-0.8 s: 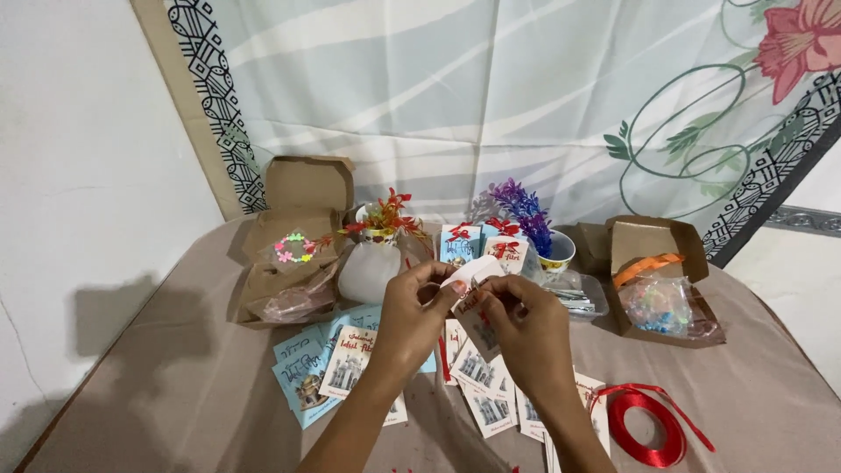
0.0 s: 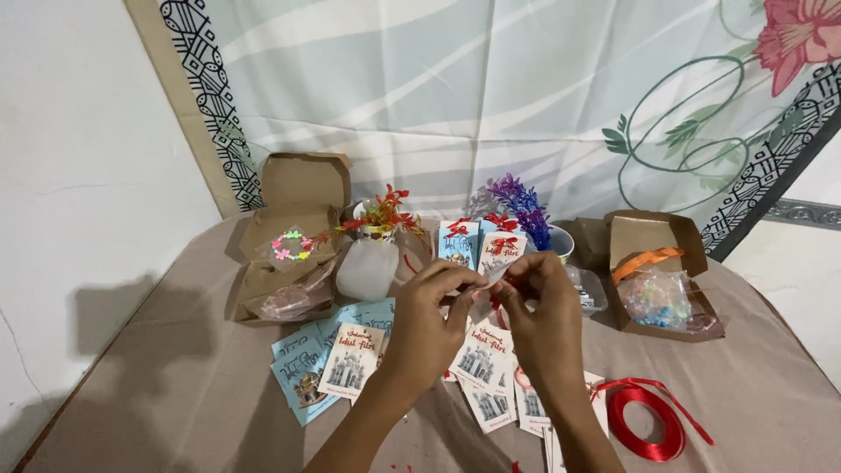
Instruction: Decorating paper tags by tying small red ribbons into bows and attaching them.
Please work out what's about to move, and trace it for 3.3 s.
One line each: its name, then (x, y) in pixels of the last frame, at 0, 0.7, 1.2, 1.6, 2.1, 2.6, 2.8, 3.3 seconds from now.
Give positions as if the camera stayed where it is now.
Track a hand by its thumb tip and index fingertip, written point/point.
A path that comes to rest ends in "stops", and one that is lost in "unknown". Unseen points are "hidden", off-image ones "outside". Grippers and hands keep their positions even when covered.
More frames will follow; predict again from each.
white printed paper tag with red bow: (491, 289) (485, 305) (477, 304) (481, 314) (481, 327) (480, 333) stops
left hand: (474, 288)/(486, 280) (471, 281)/(469, 259) (464, 278)/(469, 280) (463, 285)/(470, 283) (461, 282)/(463, 280) (459, 282)/(461, 278) (461, 284)/(463, 282) (457, 283)/(460, 274)
right hand: (498, 282)/(509, 274) (490, 289)/(505, 273) (487, 289)/(499, 272) (483, 298)/(487, 262) (477, 306)/(486, 317) (477, 314)/(472, 304) (478, 309)/(478, 277) (472, 309)/(460, 294)

